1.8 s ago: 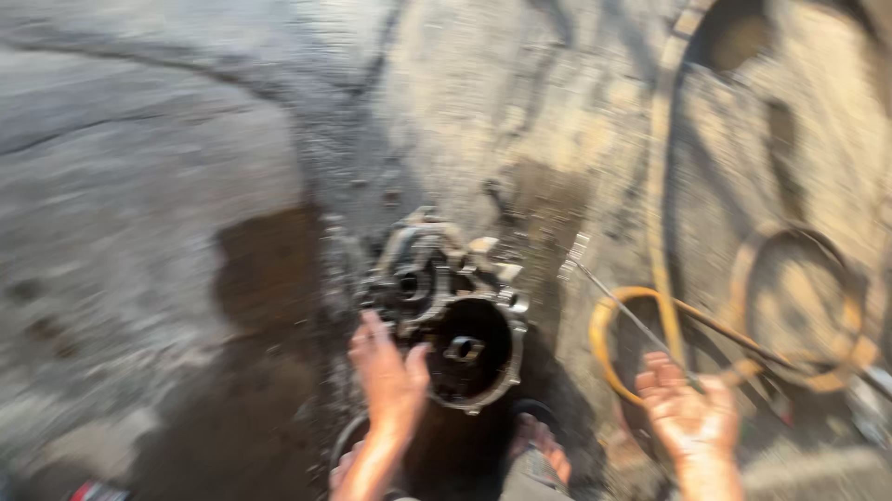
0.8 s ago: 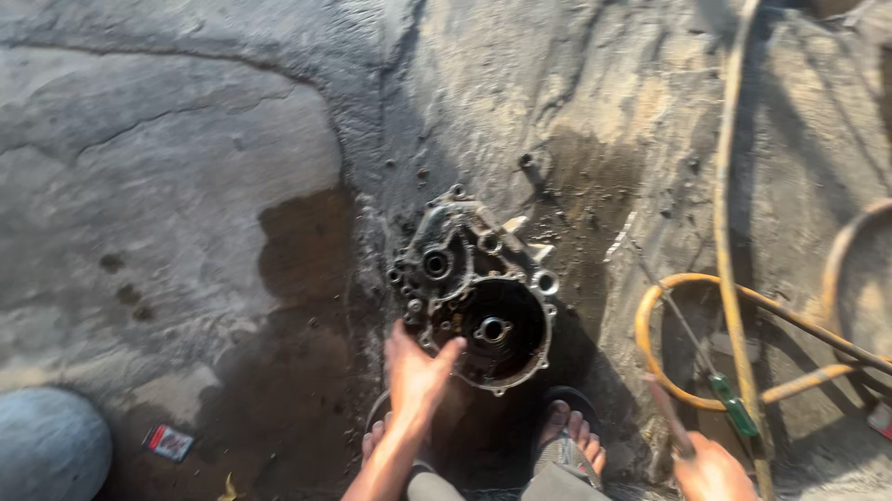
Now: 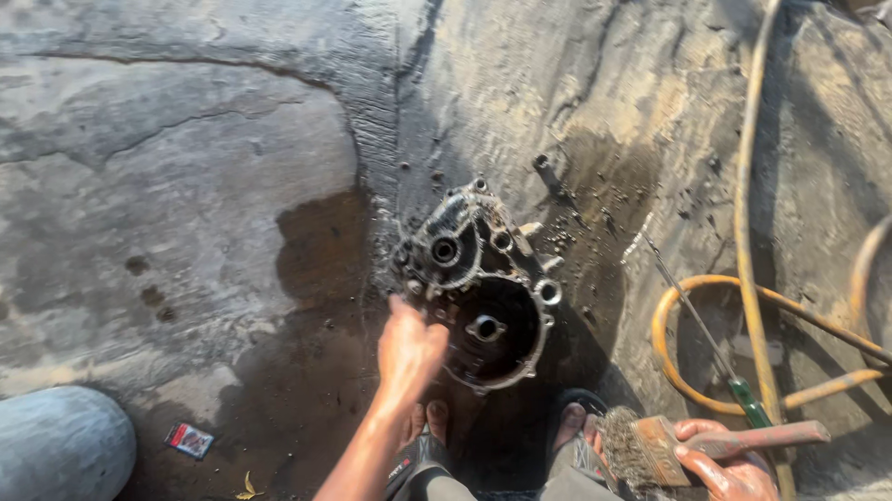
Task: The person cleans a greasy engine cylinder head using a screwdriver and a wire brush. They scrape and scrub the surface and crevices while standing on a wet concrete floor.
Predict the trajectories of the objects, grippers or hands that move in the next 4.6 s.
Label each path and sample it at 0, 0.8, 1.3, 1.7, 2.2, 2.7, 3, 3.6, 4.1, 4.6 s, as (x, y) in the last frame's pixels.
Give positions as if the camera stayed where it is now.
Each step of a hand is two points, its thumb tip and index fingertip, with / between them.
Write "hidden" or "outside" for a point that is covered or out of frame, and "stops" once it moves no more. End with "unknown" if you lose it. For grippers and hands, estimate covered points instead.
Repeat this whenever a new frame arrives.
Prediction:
greasy metal engine casing: (474, 288) (459, 281) (470, 262) (476, 228) (503, 229) (493, 238) (501, 246) (500, 247) (505, 239) (507, 246)
wooden-handled brush: (697, 448) (686, 436) (720, 439) (710, 380) (648, 266) (633, 272) (637, 262) (626, 251) (664, 249) (649, 258)
left hand: (435, 328)/(390, 296) (412, 324)/(387, 301) (413, 282)/(399, 249) (436, 254)/(446, 205) (500, 259)/(497, 184) (479, 281)/(473, 199) (504, 277)/(492, 202) (509, 284)/(492, 207) (500, 285)/(491, 209) (500, 287)/(505, 210)
right hand: (688, 465)/(686, 450) (671, 440)/(673, 427) (696, 429)/(701, 418) (693, 379)/(700, 370) (635, 265)/(658, 261) (619, 258)/(632, 253) (620, 245)/(628, 241) (619, 240)/(631, 237) (648, 252)/(648, 253) (641, 238)/(651, 237)

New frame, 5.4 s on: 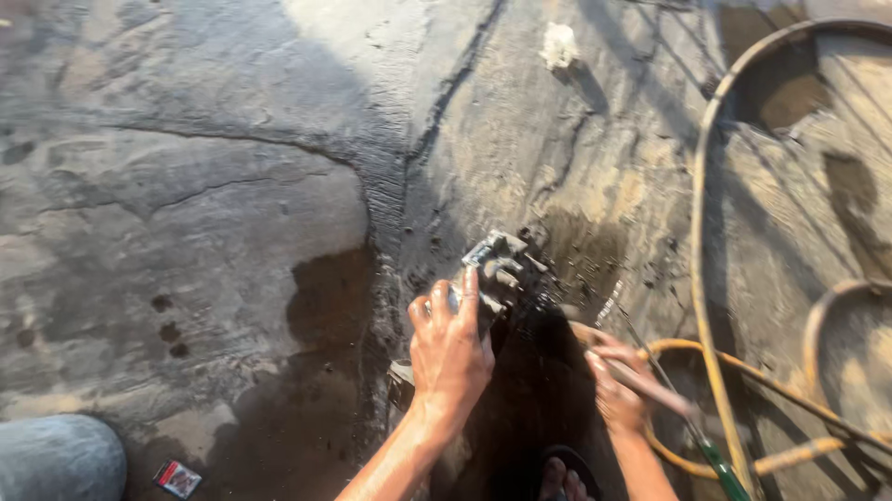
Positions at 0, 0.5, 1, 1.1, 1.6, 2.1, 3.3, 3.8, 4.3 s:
wooden-handled brush: (613, 363) (614, 379) (594, 354) (624, 332) (588, 357) (619, 349) (588, 346) (624, 313) (643, 307)
left hand: (481, 336)/(471, 265) (471, 337)/(460, 270) (474, 337)/(465, 267) (468, 331)/(460, 266) (462, 336)/(462, 267) (465, 329)/(456, 266) (466, 335)/(457, 268) (464, 336)/(453, 270) (458, 333)/(450, 269)
right hand: (597, 349)/(605, 340) (583, 379)/(585, 369) (584, 356)/(578, 348) (591, 348)/(587, 338) (588, 361)/(578, 346) (584, 348)/(580, 340) (570, 360)/(570, 349) (606, 326)/(604, 317) (620, 317)/(619, 311)

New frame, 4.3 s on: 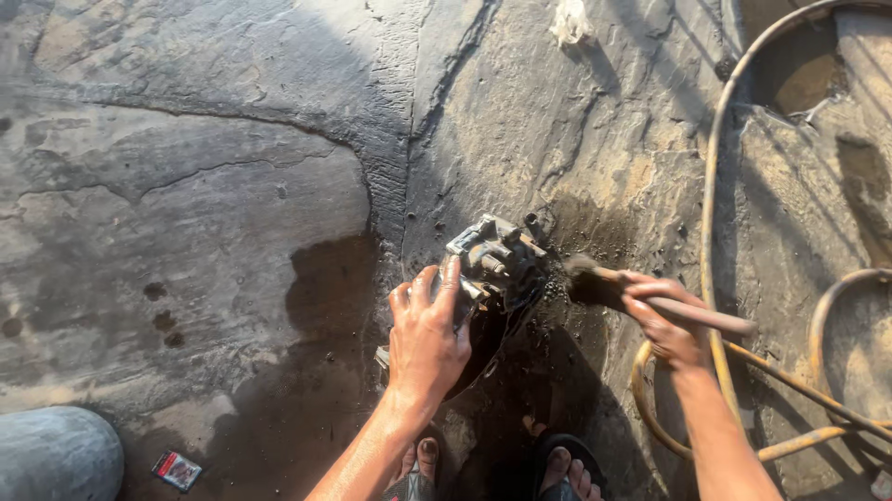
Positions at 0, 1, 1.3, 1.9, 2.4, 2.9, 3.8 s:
wooden-handled brush: (648, 299) (635, 302) (644, 321) (668, 311) (630, 326) (588, 353) (616, 371)
left hand: (462, 325)/(455, 260) (462, 336)/(463, 265) (458, 335)/(464, 262) (458, 332)/(469, 266) (462, 333)/(468, 267) (457, 333)/(473, 269) (465, 336)/(462, 280)
right hand: (624, 309)/(624, 302) (625, 299)/(635, 291) (636, 311)/(646, 304) (643, 315)/(649, 305) (603, 324)/(608, 324) (582, 368)/(576, 349) (606, 373)/(604, 363)

